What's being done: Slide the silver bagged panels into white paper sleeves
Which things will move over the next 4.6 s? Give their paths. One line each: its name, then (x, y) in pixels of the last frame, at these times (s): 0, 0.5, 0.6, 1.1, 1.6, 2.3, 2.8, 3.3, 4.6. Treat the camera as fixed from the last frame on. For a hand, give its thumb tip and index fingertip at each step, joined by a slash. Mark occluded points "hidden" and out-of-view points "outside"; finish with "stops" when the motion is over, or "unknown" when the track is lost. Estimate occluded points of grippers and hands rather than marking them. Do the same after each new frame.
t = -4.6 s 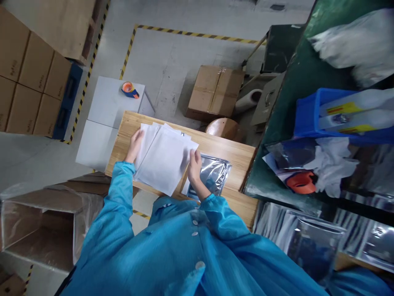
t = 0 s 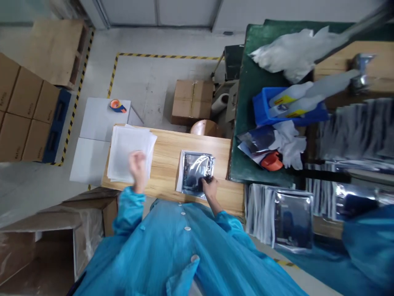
silver bagged panel: (198, 173) (205, 173) (207, 173) (237, 201) (240, 205) (223, 198) hidden hidden (214, 176)
white paper sleeve: (179, 173) (186, 177) (190, 172) (198, 183) (209, 184) (204, 178) (202, 178) (204, 180) (217, 196)
left hand: (138, 150)/(138, 154) (179, 168)/(179, 171) (174, 168)/(176, 168) (181, 167)/(177, 161) (209, 181)/(204, 179) (192, 177)/(193, 178) (191, 188)/(190, 187) (190, 188)/(189, 189) (197, 185)/(192, 185)

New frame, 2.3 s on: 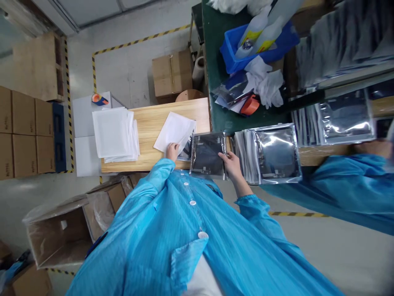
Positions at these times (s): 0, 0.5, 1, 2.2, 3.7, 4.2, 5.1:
silver bagged panel: (208, 155) hidden hidden (192, 135) (195, 174) (195, 173) (238, 147)
white paper sleeve: (175, 134) (173, 134) (175, 134) (171, 131) (197, 144) (196, 145) (199, 117)
left hand: (178, 145)/(180, 146) (179, 155)/(178, 155) (178, 155)/(178, 156) (175, 146)/(173, 148) (171, 152)/(170, 157) (170, 150)/(169, 154) (179, 160)/(174, 156)

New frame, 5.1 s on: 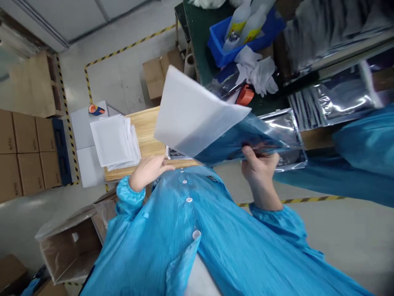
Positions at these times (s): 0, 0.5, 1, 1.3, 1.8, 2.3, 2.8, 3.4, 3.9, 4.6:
silver bagged panel: (237, 140) (261, 139) (226, 134) (220, 123) (226, 123) (253, 104) hidden hidden hidden hidden
white paper sleeve: (194, 115) (197, 136) (173, 133) (174, 134) (208, 67) (204, 99) (199, 130) (180, 108) (146, 128) (156, 146)
left hand: (179, 160)/(174, 157) (210, 121)/(198, 117) (215, 120)/(213, 113) (205, 105)/(202, 105) (174, 104)/(138, 85) (207, 156)/(204, 152) (216, 118)/(209, 112) (177, 140)/(172, 142) (147, 155)/(144, 153) (147, 170)/(146, 164)
right hand: (238, 146)/(245, 145) (257, 148)/(264, 142) (210, 134)/(215, 134) (210, 134)/(217, 135) (227, 114)/(223, 111) (222, 115)/(223, 118) (202, 133)/(206, 134) (184, 126)/(188, 122) (189, 104)/(190, 98) (154, 116)/(161, 119)

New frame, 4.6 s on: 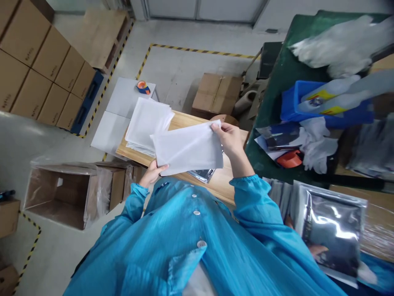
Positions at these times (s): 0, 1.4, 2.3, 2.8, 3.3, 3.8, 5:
white paper sleeve: (188, 149) (147, 121) stops
silver bagged panel: (203, 173) (204, 158) (225, 159) (218, 164) (236, 179) (230, 177) (226, 156)
white paper sleeve: hidden (189, 155) (206, 151) (208, 153) (202, 139) (203, 140) (199, 142)
left hand: (170, 165)/(167, 159) (175, 152)/(173, 156) (205, 153)/(199, 152) (205, 158)/(203, 159) (186, 143)/(183, 139) (208, 155)/(208, 156) (196, 164)/(201, 155)
right hand: (212, 123)/(211, 129) (210, 162)/(216, 163) (239, 169)/(233, 170) (229, 169)/(234, 170) (240, 189)/(245, 188) (237, 186)/(241, 186) (233, 161)/(236, 161)

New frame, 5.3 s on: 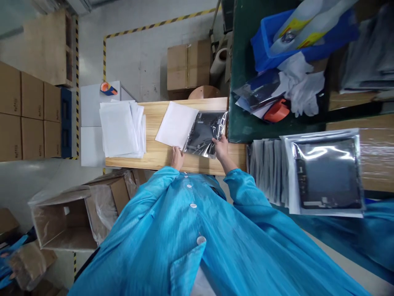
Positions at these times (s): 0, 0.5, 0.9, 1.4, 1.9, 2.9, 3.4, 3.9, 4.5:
silver bagged panel: (206, 133) (203, 128) (202, 129) (200, 132) (228, 138) (372, 147) outside outside outside
white paper sleeve: (176, 126) (174, 124) (175, 125) (174, 128) (192, 143) (274, 66) outside outside (334, 102)
left hand: (183, 153)/(182, 149) (180, 146)/(183, 146) (181, 147)/(183, 145) (183, 152)/(185, 149) (204, 122)/(201, 115) unknown
right hand: (211, 139)/(214, 134) (210, 132)/(212, 128) (206, 133)/(208, 129) (201, 137)/(203, 133) (235, 151)/(239, 143) (367, 172)/(370, 152) (379, 158)/(387, 151) (379, 162)/(385, 158) (354, 165)/(368, 160)

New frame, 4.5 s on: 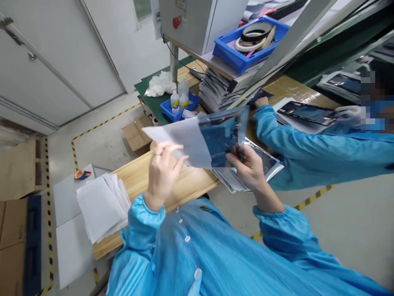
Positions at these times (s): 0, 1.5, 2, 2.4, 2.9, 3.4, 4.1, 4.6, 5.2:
silver bagged panel: (223, 138) (211, 132) (204, 128) (208, 131) (223, 127) (196, 142) (180, 151) (187, 168) (188, 162)
white paper sleeve: (183, 141) hidden (174, 117) (180, 113) (194, 113) (168, 161) (159, 173) (165, 144) (167, 142)
right hand: (223, 154)/(227, 149) (198, 146)/(203, 139) (197, 150)/(202, 141) (200, 152)/(205, 140) (201, 151)/(208, 141) (193, 163)/(196, 159) (187, 167)/(183, 163) (179, 165)/(180, 156) (179, 161)/(181, 152)

